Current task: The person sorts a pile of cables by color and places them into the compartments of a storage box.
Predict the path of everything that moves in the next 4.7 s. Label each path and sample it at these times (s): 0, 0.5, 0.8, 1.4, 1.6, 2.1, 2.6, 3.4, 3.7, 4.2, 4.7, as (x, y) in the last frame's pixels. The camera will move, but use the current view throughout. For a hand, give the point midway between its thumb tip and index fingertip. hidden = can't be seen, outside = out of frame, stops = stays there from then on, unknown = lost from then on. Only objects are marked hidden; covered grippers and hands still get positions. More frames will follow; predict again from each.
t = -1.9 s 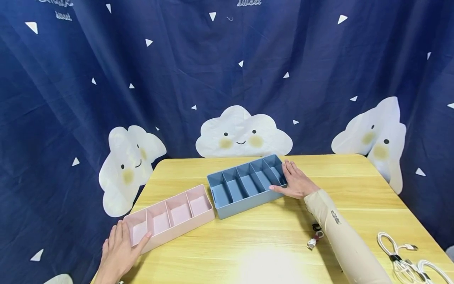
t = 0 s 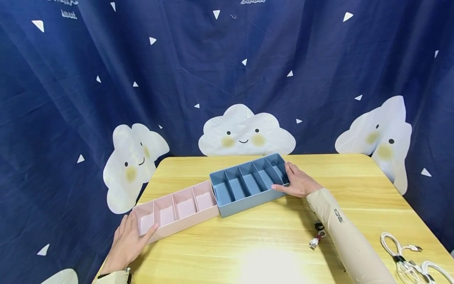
pink compartment storage box: (177, 211) (178, 210) (179, 209) (183, 205) (185, 204) (188, 202) (194, 198) (202, 193) (205, 191) (209, 189) (212, 188)
blue compartment storage box: (251, 184) (252, 184) (254, 184) (258, 184) (259, 184) (263, 183) (269, 183) (278, 182) (281, 181) hidden hidden

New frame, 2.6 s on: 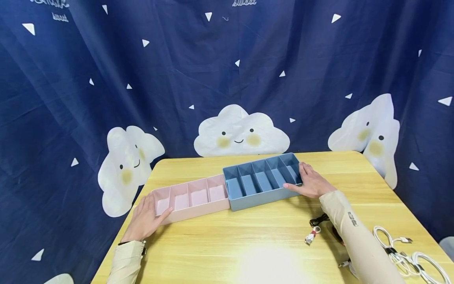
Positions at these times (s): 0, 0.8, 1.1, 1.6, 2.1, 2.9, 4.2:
pink compartment storage box: (190, 199) (198, 193) (201, 191) (205, 189) (208, 188) (213, 186) (214, 186)
blue compartment storage box: (264, 181) (273, 180) (276, 179) hidden hidden (289, 180) hidden
left hand: (158, 203) (168, 194) (171, 192) (177, 189) unknown
right hand: (293, 175) (303, 175) (305, 176) unknown

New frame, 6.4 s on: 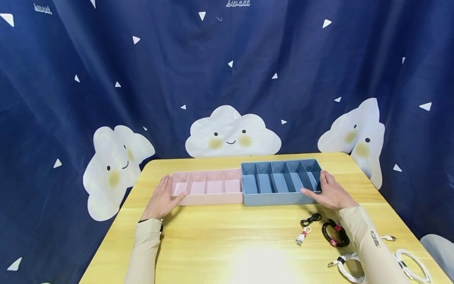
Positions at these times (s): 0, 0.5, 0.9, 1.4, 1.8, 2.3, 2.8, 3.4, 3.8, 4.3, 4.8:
white bundled cable with black tie: (384, 238) (384, 238) (384, 238) (384, 238) (384, 238) (384, 238) (384, 238) (384, 238) (370, 248) stops
right hand: (313, 181) (313, 181) (314, 181) (324, 180) (333, 187) (347, 200) (358, 212) (367, 228) (373, 242) (374, 251) (373, 252)

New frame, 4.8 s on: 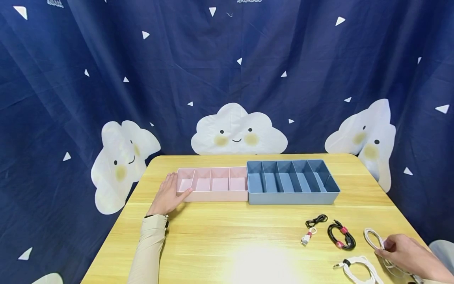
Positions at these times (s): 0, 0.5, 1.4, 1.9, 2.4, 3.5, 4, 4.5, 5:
white bundled cable with black tie: (383, 250) (382, 248) (383, 247) (382, 244) (379, 242) (373, 233) (366, 227) (359, 223) (352, 219)
right hand: (380, 256) (380, 253) (378, 252) (378, 249) (378, 245) (370, 236) (363, 231) (357, 227) (350, 223)

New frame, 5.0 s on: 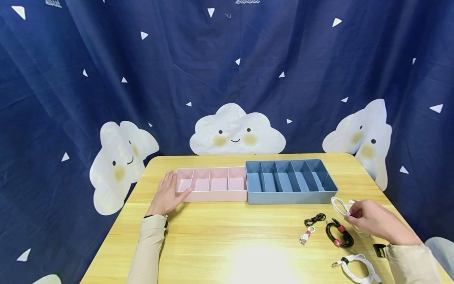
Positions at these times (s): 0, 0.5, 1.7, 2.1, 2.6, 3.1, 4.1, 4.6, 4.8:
white bundled cable with black tie: (350, 215) (342, 210) (327, 202) (323, 200) (316, 196) (309, 192) (296, 184) (289, 180) (286, 180)
right hand: (348, 221) (340, 217) (326, 208) (321, 206) (315, 202) (309, 197) (295, 190) (287, 186) (286, 186)

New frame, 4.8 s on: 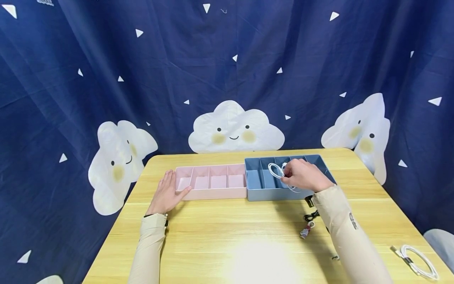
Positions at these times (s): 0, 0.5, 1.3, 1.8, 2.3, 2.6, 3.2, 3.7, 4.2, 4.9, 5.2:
white bundled cable with black tie: (285, 177) (279, 173) (267, 171) (261, 170) (257, 170) (253, 169) (248, 169) (244, 170) (241, 171) (238, 174) (237, 174)
right hand: (285, 183) (278, 178) (268, 174) (263, 172) (259, 171) (256, 171) (250, 171) (244, 175) (241, 176) (237, 178) (237, 178)

